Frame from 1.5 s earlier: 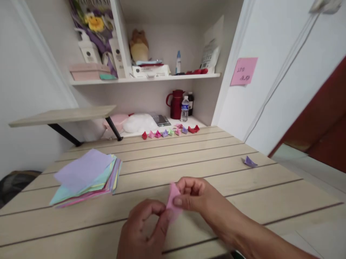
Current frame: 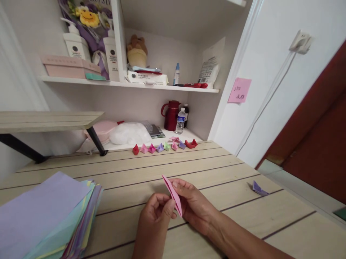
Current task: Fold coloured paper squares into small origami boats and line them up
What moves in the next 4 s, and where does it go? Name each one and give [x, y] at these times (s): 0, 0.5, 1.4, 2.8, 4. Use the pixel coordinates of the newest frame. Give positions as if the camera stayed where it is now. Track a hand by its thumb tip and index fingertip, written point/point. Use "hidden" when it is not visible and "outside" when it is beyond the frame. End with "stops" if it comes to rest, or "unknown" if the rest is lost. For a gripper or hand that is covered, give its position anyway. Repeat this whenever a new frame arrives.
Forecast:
pink folded origami paper: [173, 195] [171, 195] [154, 190] [171, 197] [167, 202]
left hand: [176, 198]/[173, 204] [171, 198]/[170, 200] [154, 195]/[151, 203] [163, 199]/[165, 194] [159, 202]/[163, 196]
right hand: [173, 184]/[170, 187] [172, 183]/[169, 183] [173, 185]/[172, 173] [174, 196]/[171, 198] [176, 202]/[169, 200]

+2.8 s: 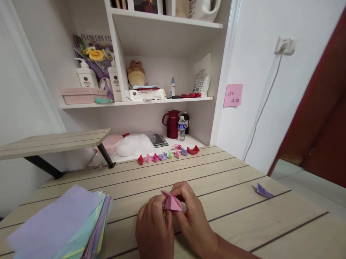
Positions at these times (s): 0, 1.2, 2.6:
left hand: [164, 204]/[166, 199] [161, 207]/[164, 201] [163, 212]/[169, 206]
right hand: [175, 201]/[172, 202] [177, 206]/[169, 204] [173, 205]/[165, 193]

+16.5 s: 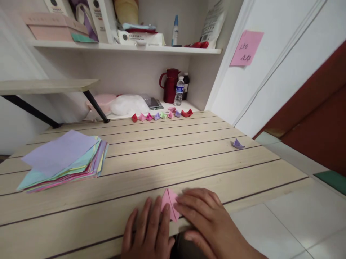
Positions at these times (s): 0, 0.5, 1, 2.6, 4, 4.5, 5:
pink folded origami paper: [170, 204] [171, 213] [174, 220] [173, 223] [178, 195] [173, 193] [184, 217]
left hand: [163, 228]/[168, 207] [164, 237]/[168, 215] [165, 237]/[167, 219] [162, 215]/[160, 215] unknown
right hand: [184, 235]/[173, 204] [184, 233]/[173, 209] [184, 223]/[173, 214] [180, 205]/[178, 208] [187, 198]/[184, 210] [181, 197]/[179, 208] [212, 209]/[201, 197]

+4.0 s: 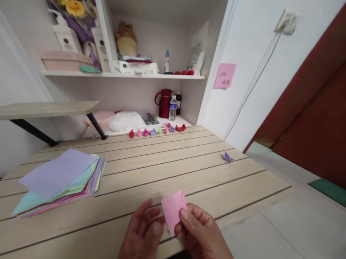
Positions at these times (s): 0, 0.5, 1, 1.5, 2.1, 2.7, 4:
pink folded origami paper: [174, 211] [170, 209] [181, 234] [176, 239] [176, 239] [171, 228] [174, 228]
right hand: [182, 213]/[180, 226] [177, 212]/[176, 224] [205, 222]/[195, 212] [184, 252]/[178, 231] [190, 245]/[180, 235] [180, 228]/[180, 233] [182, 255]/[171, 225]

